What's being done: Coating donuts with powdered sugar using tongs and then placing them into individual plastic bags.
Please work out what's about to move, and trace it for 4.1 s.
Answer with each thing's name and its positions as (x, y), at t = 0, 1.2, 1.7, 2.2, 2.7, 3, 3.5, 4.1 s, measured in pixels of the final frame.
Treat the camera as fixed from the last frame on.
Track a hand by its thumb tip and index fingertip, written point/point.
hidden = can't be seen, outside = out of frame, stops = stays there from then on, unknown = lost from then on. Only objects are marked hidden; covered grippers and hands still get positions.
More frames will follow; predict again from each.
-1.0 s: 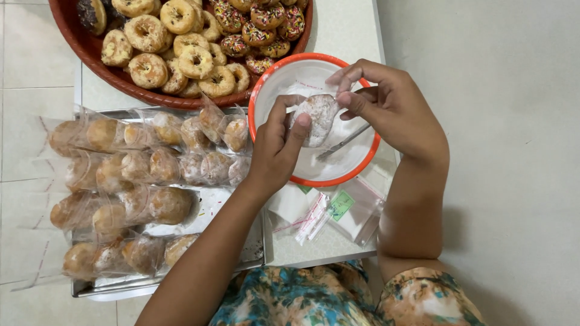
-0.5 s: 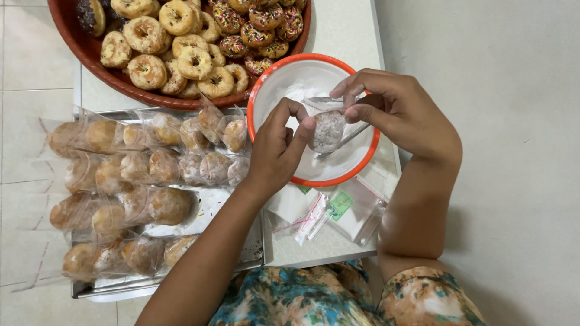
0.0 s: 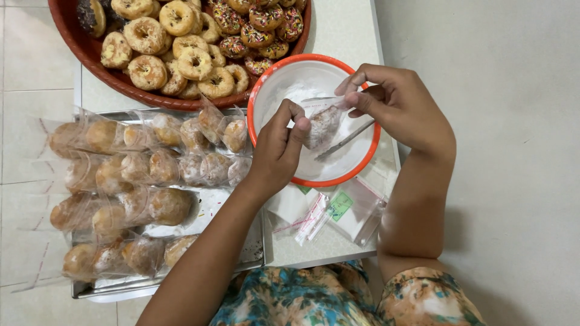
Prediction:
powdered sugar donut in clear plastic bag: (322, 126) (311, 128) (245, 159) (186, 223) (193, 208) (194, 209) (200, 210) (200, 210)
left hand: (305, 118)/(303, 131) (300, 118)/(297, 129) (221, 155)/(220, 169) (174, 238)/(169, 245) (189, 238)/(178, 235) (166, 265)/(147, 266) (147, 267)/(151, 269) (158, 253)/(148, 260)
right hand: (343, 93)/(343, 100) (376, 78)/(356, 58) (323, 110)/(326, 73) (238, 237)/(232, 228) (216, 221)/(202, 201) (217, 227)/(211, 214) (237, 221)/(232, 213) (375, 131)/(380, 146)

